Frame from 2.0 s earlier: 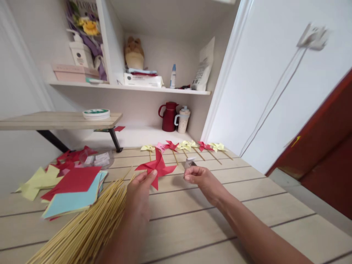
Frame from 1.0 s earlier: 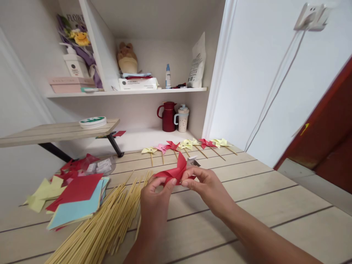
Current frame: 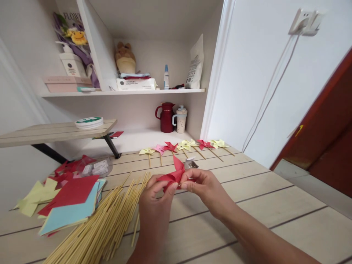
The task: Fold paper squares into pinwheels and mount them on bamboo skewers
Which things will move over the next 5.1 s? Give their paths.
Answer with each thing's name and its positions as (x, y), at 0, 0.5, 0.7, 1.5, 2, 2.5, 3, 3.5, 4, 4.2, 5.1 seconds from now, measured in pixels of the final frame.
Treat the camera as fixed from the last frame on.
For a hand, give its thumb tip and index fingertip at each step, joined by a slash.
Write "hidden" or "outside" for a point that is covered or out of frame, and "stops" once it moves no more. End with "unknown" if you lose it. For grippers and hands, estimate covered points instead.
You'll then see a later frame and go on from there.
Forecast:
red paper pinwheel: (175, 175) (175, 174) (177, 174) (181, 178) (182, 178) (180, 178) (181, 178) (178, 175) (184, 191) (186, 195) (182, 189)
left hand: (175, 182)/(177, 186) (175, 183)/(175, 182) (174, 183)/(175, 183) (171, 187)/(176, 188) (172, 186)/(177, 187) (171, 185)/(175, 187) (172, 186)/(177, 186) (172, 184)/(174, 184) (170, 189)/(180, 188) (172, 192)/(182, 189) (169, 187)/(180, 180)
right hand: (180, 185)/(183, 187) (180, 180)/(184, 175) (179, 181)/(186, 157) (179, 182)/(179, 179) (180, 182)/(182, 183) (179, 183)/(180, 182) (179, 182)/(181, 183) (178, 183)/(177, 177) (186, 182)/(184, 185) (189, 184)/(184, 187) (188, 179)/(183, 183)

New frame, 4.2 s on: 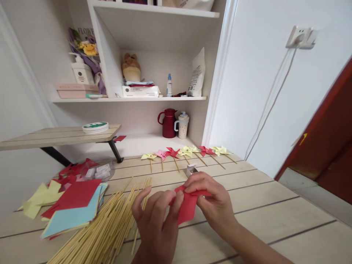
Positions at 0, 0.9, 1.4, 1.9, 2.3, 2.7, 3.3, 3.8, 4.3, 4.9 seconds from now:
red paper pinwheel: (188, 202) (183, 196) (197, 170) (186, 179) (185, 178) (185, 178) (185, 180) (201, 167) (191, 218) (195, 209)
bamboo skewer: hidden hidden hidden hidden hidden hidden (144, 196) (159, 200) (160, 188) (175, 189)
left hand: (174, 199)/(184, 196) (171, 194)/(181, 187) (162, 191)/(165, 179) (115, 224)/(120, 222) (137, 198)/(137, 200) (144, 197)/(141, 200) (141, 191)/(142, 194) (162, 176)/(160, 178) (163, 182)/(165, 176) (178, 191)/(174, 197)
right hand: (190, 191)/(186, 193) (190, 186)/(185, 190) (198, 172)/(198, 171) (186, 183)/(187, 181) (187, 182)/(187, 180) (187, 182)/(188, 181) (187, 183)/(187, 182) (203, 170)/(203, 167) (196, 201)/(193, 209) (202, 193)/(196, 202)

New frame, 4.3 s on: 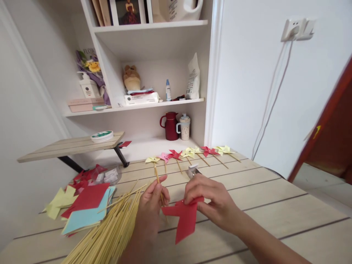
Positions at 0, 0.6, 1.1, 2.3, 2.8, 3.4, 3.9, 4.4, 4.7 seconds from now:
red paper pinwheel: (185, 214) (188, 206) (189, 202) (204, 201) (195, 210) (195, 207) stops
bamboo skewer: (160, 188) (174, 189) (180, 188) (170, 187) (184, 194) stops
left hand: (162, 183)/(165, 177) (176, 191)/(173, 197) (178, 196)/(182, 199) (174, 190)/(175, 193) (181, 199)/(183, 202) (181, 201)/(185, 200) (180, 201)/(185, 198) (180, 202)/(186, 199) (177, 206)/(185, 199)
right hand: (189, 199)/(187, 206) (195, 192)/(189, 199) (196, 189)/(190, 196) (193, 196)/(198, 199) (192, 198)/(190, 202) (194, 194)/(190, 199) stops

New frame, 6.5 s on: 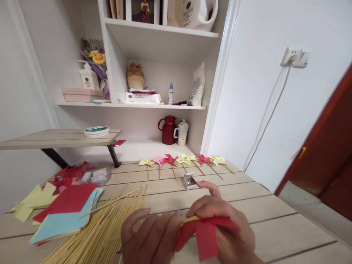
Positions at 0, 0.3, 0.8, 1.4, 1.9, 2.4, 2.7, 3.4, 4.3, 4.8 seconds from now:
red paper pinwheel: (203, 231) (187, 212) (190, 187) (183, 183) (198, 196) (198, 197) (197, 195) (163, 177) (159, 177) (158, 177)
bamboo skewer: (185, 220) (180, 206) (173, 206) (171, 202) (177, 200) (177, 201) (176, 201) (160, 197) (162, 215) (163, 209)
silver thumbtack: hidden hidden hidden (183, 183) hidden hidden hidden (163, 177) (159, 176) (158, 177)
left hand: (174, 231)/(179, 217) (166, 215)/(178, 206) (179, 206)/(181, 210) (173, 204)/(175, 208) (165, 207)/(173, 199) (163, 207)/(172, 200) (163, 208)/(173, 201) (164, 199)/(165, 201) (166, 200)/(168, 198) (166, 199)/(167, 206)
right hand: (202, 216)/(201, 219) (192, 201)/(191, 204) (191, 188)/(196, 188) (195, 180)/(190, 170) (194, 192)/(200, 177) (200, 189)/(197, 189) (200, 188)/(196, 189) (198, 178)/(198, 162) (157, 229)/(161, 229) (157, 223)/(164, 234)

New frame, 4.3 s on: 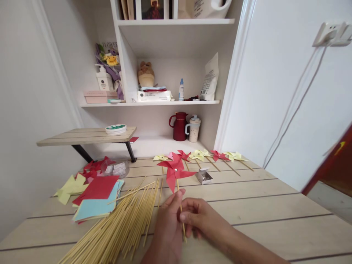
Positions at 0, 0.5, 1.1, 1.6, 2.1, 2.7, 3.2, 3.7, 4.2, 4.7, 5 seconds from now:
red paper pinwheel: (175, 170) (174, 170) (173, 170) (174, 169) (173, 172) (178, 166) (173, 171) (170, 174) (172, 172) (174, 169) (164, 169)
bamboo skewer: (180, 205) (181, 200) (181, 200) (181, 201) (181, 204) (182, 198) (182, 209) (181, 213) (181, 210) (181, 203) (178, 198)
silver thumbtack: (175, 169) (174, 170) (173, 171) (174, 170) (173, 172) (178, 166) (173, 172) (170, 174) (172, 172) (174, 169) (165, 169)
left hand: (183, 192)/(185, 191) (184, 190)/(184, 197) (169, 186)/(171, 194) (166, 184)/(167, 188) (161, 184)/(161, 186) (165, 183)/(163, 185) (184, 189)/(176, 186) (180, 188)/(180, 192) (180, 188)/(180, 189) (185, 193)/(186, 195) (180, 191)/(182, 192)
right hand: (177, 217)/(179, 218) (177, 212)/(183, 222) (177, 214)/(184, 224) (177, 214)/(183, 226) (178, 217)/(184, 227) (178, 207)/(183, 219) (177, 218)/(181, 226) (178, 223)/(182, 229) (177, 220)/(182, 227) (177, 214)/(182, 223) (177, 216)/(178, 213)

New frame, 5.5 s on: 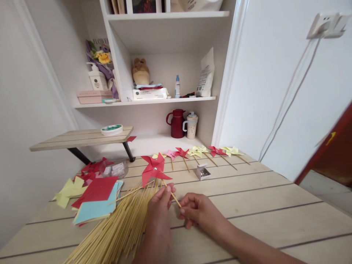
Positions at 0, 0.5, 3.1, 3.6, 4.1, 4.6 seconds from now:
red paper pinwheel: (155, 169) (153, 165) (225, 147) stops
bamboo skewer: (172, 194) (171, 190) (243, 160) (243, 160) (244, 165) (244, 165)
right hand: (177, 208)/(181, 210) (180, 209)/(182, 207) (255, 168)/(251, 168) (248, 163)/(251, 168) (255, 157)/(254, 162) (192, 184)/(191, 192)

